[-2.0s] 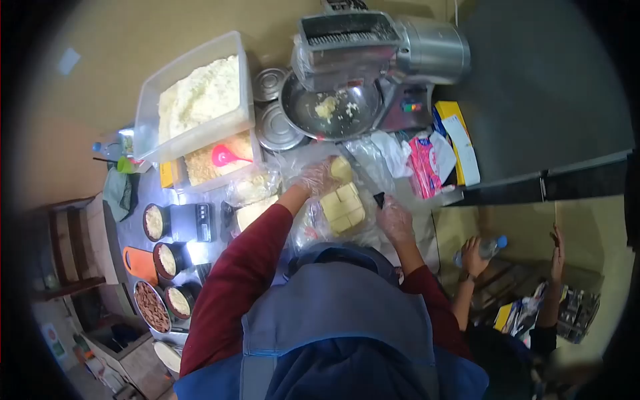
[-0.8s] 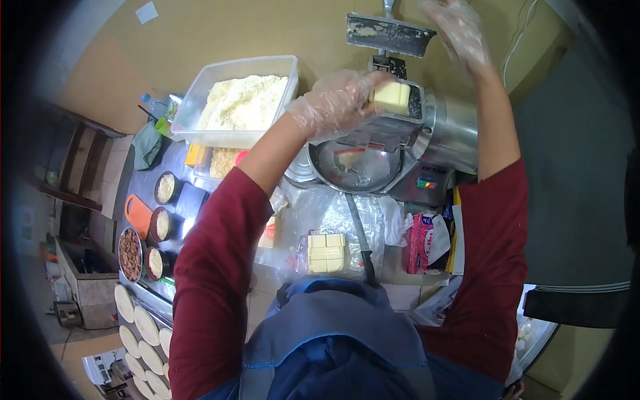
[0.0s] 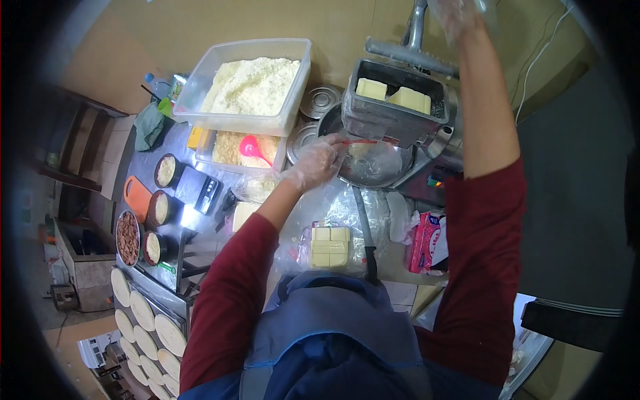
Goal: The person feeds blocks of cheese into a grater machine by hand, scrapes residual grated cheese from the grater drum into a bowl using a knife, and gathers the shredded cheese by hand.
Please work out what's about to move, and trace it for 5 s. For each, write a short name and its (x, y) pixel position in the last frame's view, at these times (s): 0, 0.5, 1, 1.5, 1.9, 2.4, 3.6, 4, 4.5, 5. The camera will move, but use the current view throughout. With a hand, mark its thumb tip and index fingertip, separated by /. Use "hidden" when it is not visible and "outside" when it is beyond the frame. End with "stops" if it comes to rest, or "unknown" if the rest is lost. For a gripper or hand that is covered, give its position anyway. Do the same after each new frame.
grater press lever with plate: (413, 48) (402, 83) (401, 89) (400, 93) (393, 97) (375, 92) (379, 79) (381, 82) (375, 83) (360, 84)
clear plastic wrapper with red strip: (368, 160) (311, 189) (309, 212) (319, 196) stops
round metal bowl: (368, 158) (368, 158) (368, 158) (368, 158) (368, 158) (368, 158) (334, 126) (338, 122) (326, 119) (314, 120)
left hand: (336, 160)/(343, 147) (283, 193)/(288, 167) (277, 235)/(273, 232) (319, 250)/(324, 234) (342, 250)/(340, 220) (338, 244)/(340, 218) (326, 142)/(328, 140) (329, 126)/(329, 129) (318, 117)/(318, 125) (306, 216)/(312, 204)
right hand: outside (433, 3)/(420, 24) (421, 34)/(416, 30) (421, 49)/(419, 42) (421, 66)/(416, 54) (429, 76)/(417, 71) (455, 108)/(436, 108) (454, 118)/(435, 116) (439, 121)/(423, 118) (414, 124)/(407, 117)

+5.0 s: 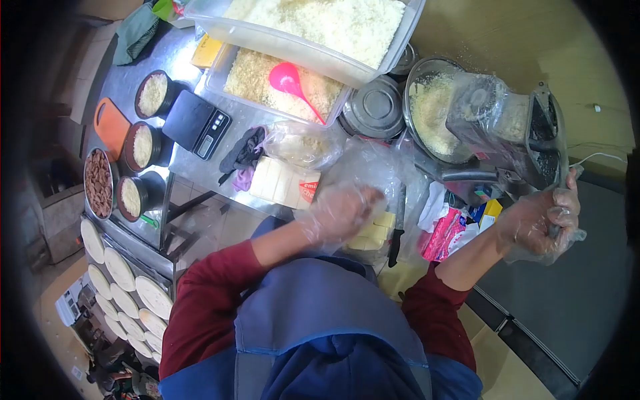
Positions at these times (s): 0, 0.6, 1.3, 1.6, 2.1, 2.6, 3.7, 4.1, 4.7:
grater press lever with plate: (542, 146) (543, 152) (550, 159) (552, 159) (560, 151) (569, 140) (566, 156) (570, 182) (568, 188)
stack of cheese pieces: (380, 222) (380, 222) (381, 209) (378, 199) (374, 204) (487, 220) (559, 192) hidden hidden
left hand: (370, 210)/(377, 194) (380, 238)/(392, 206) (385, 219)/(381, 199) (382, 208)/(374, 190) (378, 204)/(379, 194) (480, 254)/(493, 207) (492, 238)/(529, 215) (360, 241)/(374, 220) (366, 251)/(386, 221)
right hand: (566, 246)/(554, 211) (558, 243)/(543, 212) (553, 268)/(541, 209) (554, 270)/(542, 208) unknown

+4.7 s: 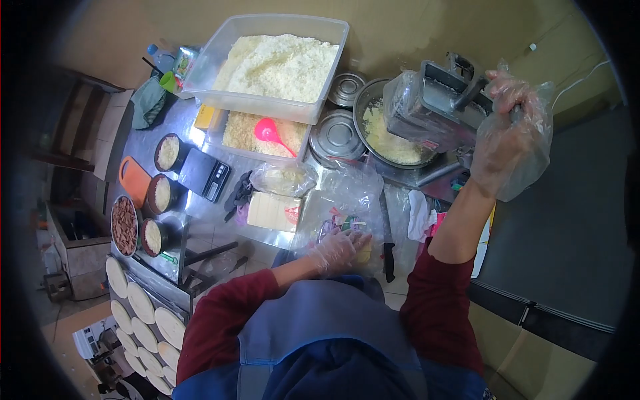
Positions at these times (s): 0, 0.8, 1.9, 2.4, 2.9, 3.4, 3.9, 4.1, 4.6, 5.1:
grater press lever with plate: (459, 105) (451, 103) (452, 107) (453, 106) (452, 105) (441, 103) (443, 103) (443, 101) (437, 98) (467, 95)
left hand: (354, 263)/(367, 232) (364, 251)/(374, 227) (354, 239)/(374, 221) (360, 254)/(371, 240) (365, 252)/(369, 238) (349, 251)/(360, 226) (356, 244)/(357, 224) (357, 248)/(357, 228) (358, 249)/(356, 232) (357, 242)/(369, 227)
right hand: (542, 104)/(506, 106) (516, 143)/(483, 131) (501, 152)/(469, 142) (494, 156)/(463, 148) (490, 170)/(465, 148) (505, 167)/(483, 126) (485, 154)/(461, 144) (488, 160)/(462, 143) (481, 171)/(465, 144) (547, 75)/(531, 81)

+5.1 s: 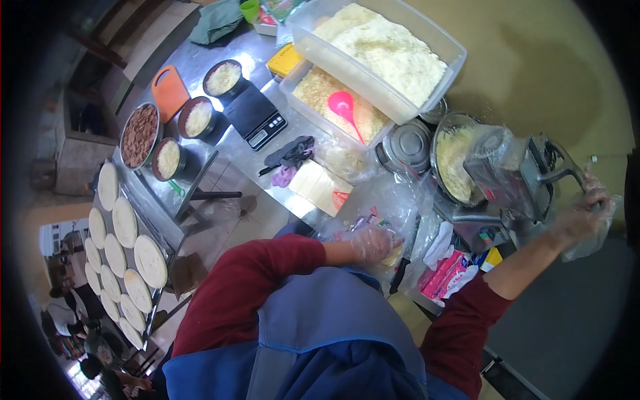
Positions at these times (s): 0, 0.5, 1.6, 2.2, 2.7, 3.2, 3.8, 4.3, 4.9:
grater press lever with plate: (544, 178) (562, 173) (571, 166) (571, 165) (574, 165) (573, 172) (561, 197) hidden hidden
stack of cheese pieces: hidden hidden (384, 233) (390, 218) (540, 170) (545, 198) hidden hidden hidden
left hand: (386, 249)/(401, 239) (388, 249)/(399, 246) (387, 238)/(391, 222) (396, 222)/(397, 214) (548, 178)/(540, 125) (532, 188)/(550, 177) (572, 173)/(582, 151) (597, 228)/(617, 198) (580, 239)/(600, 215)
right hand: (602, 200)/(590, 197) (622, 158)/(615, 158) unknown

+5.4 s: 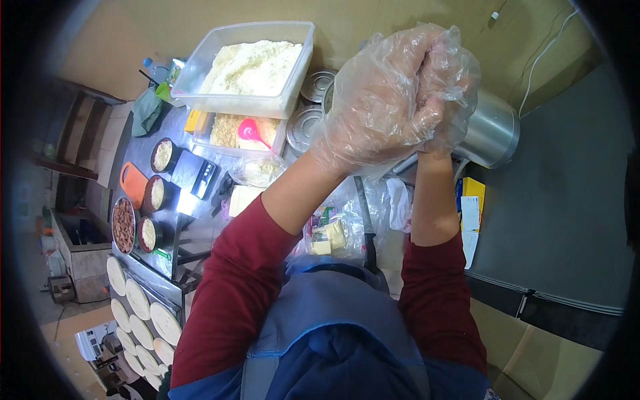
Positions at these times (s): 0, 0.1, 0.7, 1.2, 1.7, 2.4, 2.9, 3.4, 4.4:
grater press lever with plate: hidden hidden (382, 55) (383, 59) (368, 58) (375, 63) (443, 59) (466, 25) (455, 22)
pale cheese chunk: (321, 247) (321, 247) (321, 247) (321, 247) (321, 247) (321, 247) (321, 247) (321, 247) (320, 234)
left hand: (439, 88)/(437, 38) (439, 93)/(438, 44) (421, 128)/(430, 62) (413, 140)/(418, 80) (403, 132)/(405, 78) (328, 259)/(339, 223) (328, 249)/(331, 218) (299, 232)/(299, 225) (315, 238)/(313, 229)
right hand: (431, 55)/(414, 57) (433, 66)/(415, 64) (424, 78)/(407, 83) (421, 80)/(402, 87) (414, 80)/(401, 86) (418, 89)/(401, 98) outside outside (332, 237)/(325, 219)

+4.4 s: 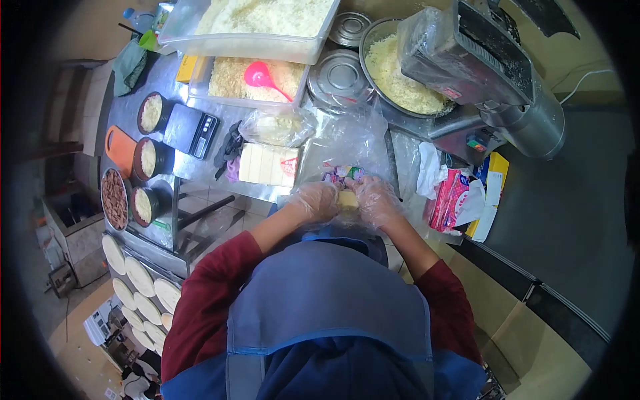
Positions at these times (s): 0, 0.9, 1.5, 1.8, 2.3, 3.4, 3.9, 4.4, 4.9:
pale cheese chunk: (346, 199) (417, 65) (478, 47) (474, 44) stops
pale cheese chunk: hidden (441, 168) (505, 65) stops
clear plastic wrapper with red strip: (350, 143) (350, 143) (350, 143) (345, 157) (342, 177) (363, 55) (360, 72) (351, 77) (346, 78)
left hand: (342, 205)/(338, 193) (427, 102)/(420, 48) (478, 65)/(477, 27) (317, 163)/(315, 150) (286, 185)/(281, 182) (385, 73)/(369, 49) (365, 82)/(366, 68) (365, 80)/(370, 60) (363, 68)/(356, 64)
right hand: (358, 202)/(350, 181) (448, 179)/(445, 150) (525, 84)/(527, 58) (369, 215)/(368, 204) (376, 224)/(374, 221) (368, 106)/(364, 89) (387, 78)/(380, 62) (367, 94)/(357, 88) (385, 93)/(392, 72)

